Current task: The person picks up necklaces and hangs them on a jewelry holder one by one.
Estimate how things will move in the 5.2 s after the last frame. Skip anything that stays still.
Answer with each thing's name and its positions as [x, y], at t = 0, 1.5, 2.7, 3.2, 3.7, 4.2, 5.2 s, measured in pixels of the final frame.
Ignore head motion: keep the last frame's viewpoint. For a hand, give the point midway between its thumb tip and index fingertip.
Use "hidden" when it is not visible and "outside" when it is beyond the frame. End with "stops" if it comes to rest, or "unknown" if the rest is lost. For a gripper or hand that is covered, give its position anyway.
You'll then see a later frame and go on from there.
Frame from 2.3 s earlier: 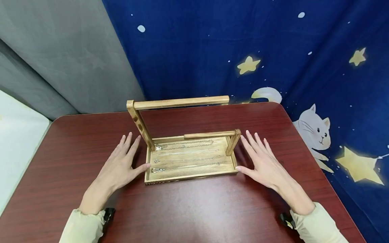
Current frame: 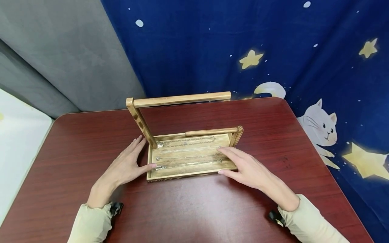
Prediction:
right hand: [215, 161] [200, 165] [193, 164] stops

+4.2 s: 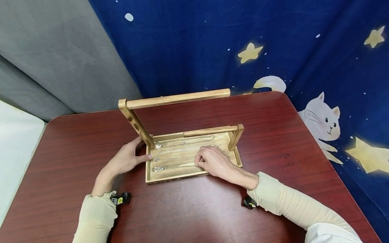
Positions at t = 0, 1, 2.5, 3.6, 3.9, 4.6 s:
silver chain necklace with elongated pendant: [186, 165] [188, 165] [188, 164] [193, 161] [195, 161] [200, 161]
right hand: [193, 165] [192, 163] [189, 163] [191, 158] [191, 159] [195, 156]

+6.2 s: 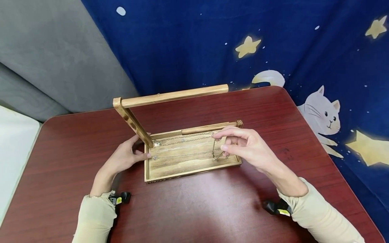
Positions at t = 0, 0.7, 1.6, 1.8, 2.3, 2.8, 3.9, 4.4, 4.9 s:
silver chain necklace with elongated pendant: [216, 149] [227, 143] [242, 135] [244, 133] [248, 126] [248, 117] [235, 104] [228, 102] [220, 103]
right hand: [214, 143] [227, 138] [242, 129] [245, 126] [249, 115] [250, 106] [235, 93] [228, 88] [220, 87]

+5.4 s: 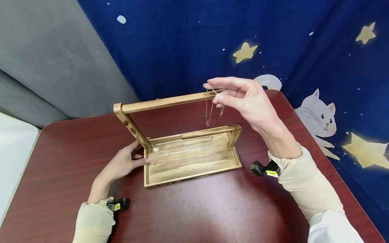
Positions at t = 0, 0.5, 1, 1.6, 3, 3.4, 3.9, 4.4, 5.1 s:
silver chain necklace with elongated pendant: [210, 106] [203, 106] [195, 107] [182, 110] [161, 111] [156, 111] [148, 114] [143, 120] [140, 126]
right hand: [209, 90] [202, 89] [190, 89] [173, 94] [145, 94] [139, 94] [129, 97] [125, 103] [127, 114]

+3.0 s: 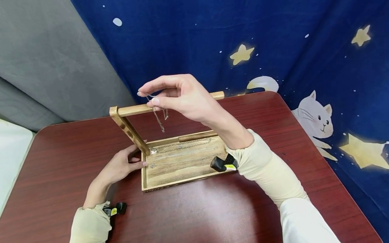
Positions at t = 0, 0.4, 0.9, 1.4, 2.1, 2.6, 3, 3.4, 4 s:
silver chain necklace with elongated pendant: [157, 113] [153, 114] [144, 117] [140, 123] [138, 128] stops
right hand: [141, 96] [136, 96] [125, 100] [121, 106] [123, 117] [130, 126] [135, 127] [147, 127] [156, 128]

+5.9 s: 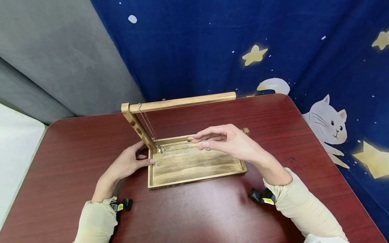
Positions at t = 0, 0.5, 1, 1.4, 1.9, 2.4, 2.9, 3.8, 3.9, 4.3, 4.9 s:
right hand: [194, 142] [200, 147] [203, 153] [204, 155] [206, 156] [206, 159] [205, 158] [205, 161] stops

